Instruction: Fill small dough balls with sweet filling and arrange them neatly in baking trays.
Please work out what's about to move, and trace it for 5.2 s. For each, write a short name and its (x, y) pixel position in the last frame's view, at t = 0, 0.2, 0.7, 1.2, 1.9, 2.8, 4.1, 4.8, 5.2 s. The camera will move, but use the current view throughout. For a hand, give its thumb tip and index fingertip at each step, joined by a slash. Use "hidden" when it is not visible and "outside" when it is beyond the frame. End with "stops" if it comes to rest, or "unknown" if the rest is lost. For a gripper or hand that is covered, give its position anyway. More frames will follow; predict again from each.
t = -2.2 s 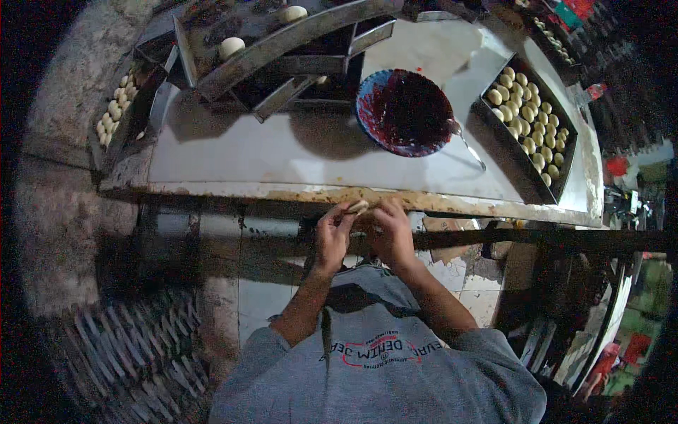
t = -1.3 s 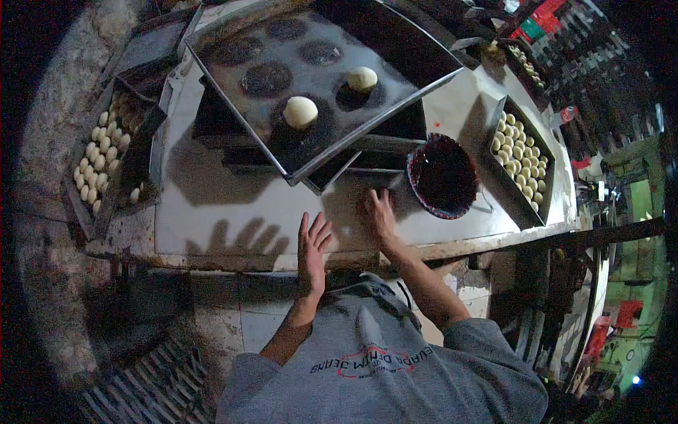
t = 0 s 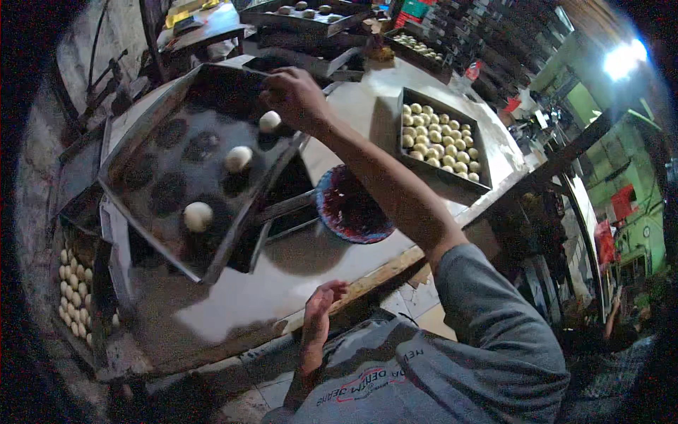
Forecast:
small pale dough ball: hidden hidden (411, 156) (450, 193) (448, 246) (361, 264) (387, 229) (391, 253) (339, 277)
metal spoon: (419, 200) (419, 200) (419, 200) (419, 200) (419, 200) (384, 221) (408, 218) (419, 202) (419, 202)
left hand: (329, 292)/(339, 283) (381, 274)/(385, 269) (429, 249)/(431, 251) (444, 212)/(440, 202) (441, 248)/(436, 243) (358, 270)/(361, 263) (377, 231)/(383, 220) (396, 262)/(386, 247) (336, 284)/(329, 273)
right hand: (269, 94)/(271, 79) (410, 92)/(409, 89) (411, 151)/(412, 151) (460, 197)/(451, 185) (424, 209)/(427, 198) (401, 222)/(397, 220) (425, 216)/(422, 213) (408, 245)/(390, 250) (359, 294)/(355, 279)

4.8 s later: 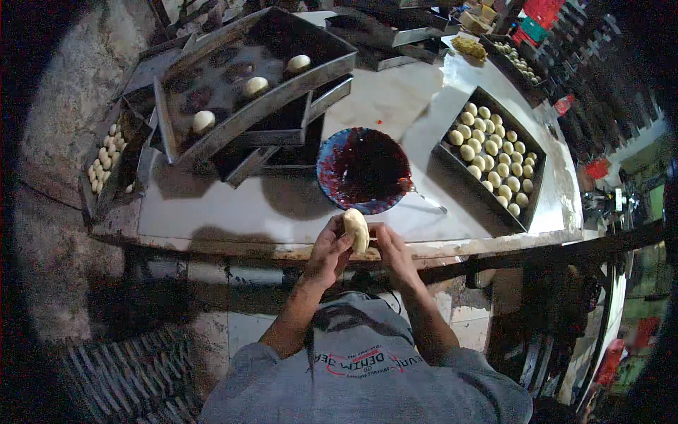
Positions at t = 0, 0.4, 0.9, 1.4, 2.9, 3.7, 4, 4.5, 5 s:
small pale dough ball: (356, 229) (303, 229) (309, 260) (310, 266) hidden hidden (236, 68) stops
left hand: (349, 236)/(352, 220) (296, 234)/(297, 223) (304, 264)/(311, 254) (303, 263)/(315, 256) (259, 226)/(272, 214) (239, 224)/(252, 216) (248, 225)/(260, 216) (367, 259)/(371, 259) (420, 254)/(424, 254)
right hand: (379, 229)/(363, 228) (311, 254)/(310, 236) (318, 267)/(327, 257) (320, 268)/(319, 253) (302, 217)/(289, 206) (254, 83)/(253, 73) (266, 31)/(261, 9) (475, 180)/(481, 178) (469, 169)/(477, 168)

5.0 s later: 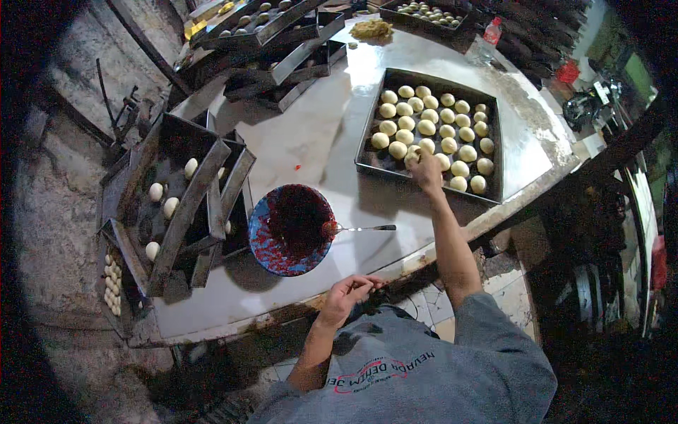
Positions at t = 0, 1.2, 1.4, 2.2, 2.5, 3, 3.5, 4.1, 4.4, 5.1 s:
small pale dough ball: (412, 160) (371, 303) (332, 303) (282, 299) (263, 283) (281, 263) (313, 272) (306, 301) (287, 328) (267, 358)
metal spoon: (359, 229) (359, 229) (347, 225) (305, 235) (318, 254) (298, 255) (346, 226) (356, 229) stops
left hand: (368, 288)/(373, 285) (356, 300)/(370, 296) (313, 305)/(333, 294) (276, 305)/(285, 291) (260, 289)/(262, 276) (263, 264)/(278, 254) (309, 289)/(308, 267) (308, 306)/(300, 294) (287, 341)/(280, 326) (267, 361)/(263, 353)
right hand: (407, 163)/(417, 156) (367, 230)/(365, 219) (362, 226)/(358, 222) (323, 241)/(314, 235) (332, 257)/(331, 255) (320, 254)/(310, 252) (366, 229)/(359, 220) (331, 318)/(317, 297) (291, 326)/(291, 309) (271, 363)/(265, 355)

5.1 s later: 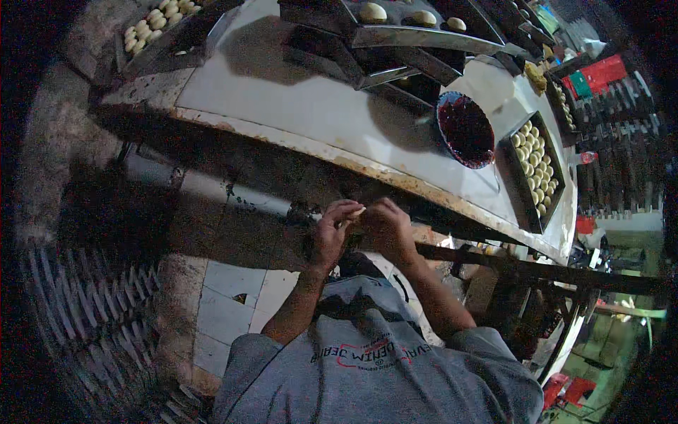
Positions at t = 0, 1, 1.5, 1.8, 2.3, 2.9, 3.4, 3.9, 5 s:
small pale dough ball: (357, 213) (379, 143) (384, 83) (385, 45) outside outside stops
small pale dough ball: (525, 168) (525, 168) (525, 168) (525, 168) (525, 168) (525, 168) (525, 168) (529, 177) (474, 203)
left hand: (355, 216)/(355, 204) (393, 156)/(383, 130) (342, 133)/(348, 129) (345, 148)/(347, 144) (345, 147)/(358, 146) (380, 155)/(390, 156) (473, 183)/(476, 182) (498, 187)/(493, 179) (467, 187)/(469, 194)
right hand: (362, 220)/(365, 207) (392, 147)/(391, 140) (380, 140)/(391, 132) (377, 151)/(382, 137) outside outside (526, 170)/(532, 168) (538, 180)/(535, 178) (488, 183)/(491, 179)

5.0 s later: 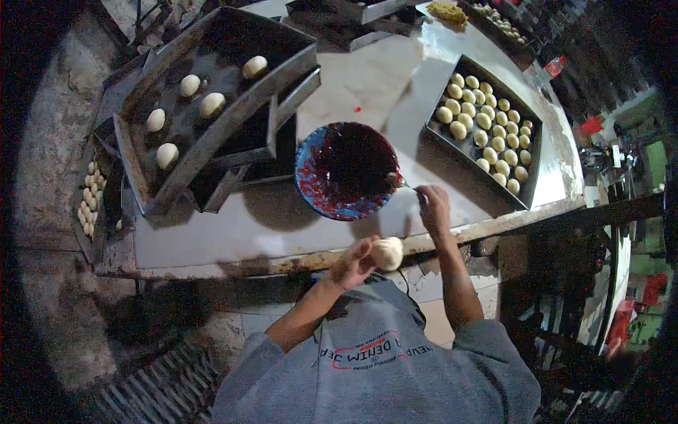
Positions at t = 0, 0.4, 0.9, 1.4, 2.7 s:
small pale dough ball: (387, 252) (309, 239) (302, 219) (348, 213) (314, 250)
metal spoon: (408, 187) (367, 178) (360, 200) (373, 198) (404, 204)
left hand: (364, 244)/(380, 241) (288, 233)/(307, 231) (298, 224)/(303, 218) (327, 210)/(344, 201) (308, 256)/(298, 240)
right hand: (420, 197)/(420, 191) (381, 189)/(384, 189) (374, 202)/(379, 204) (409, 207)/(394, 201) (338, 276)/(330, 262)

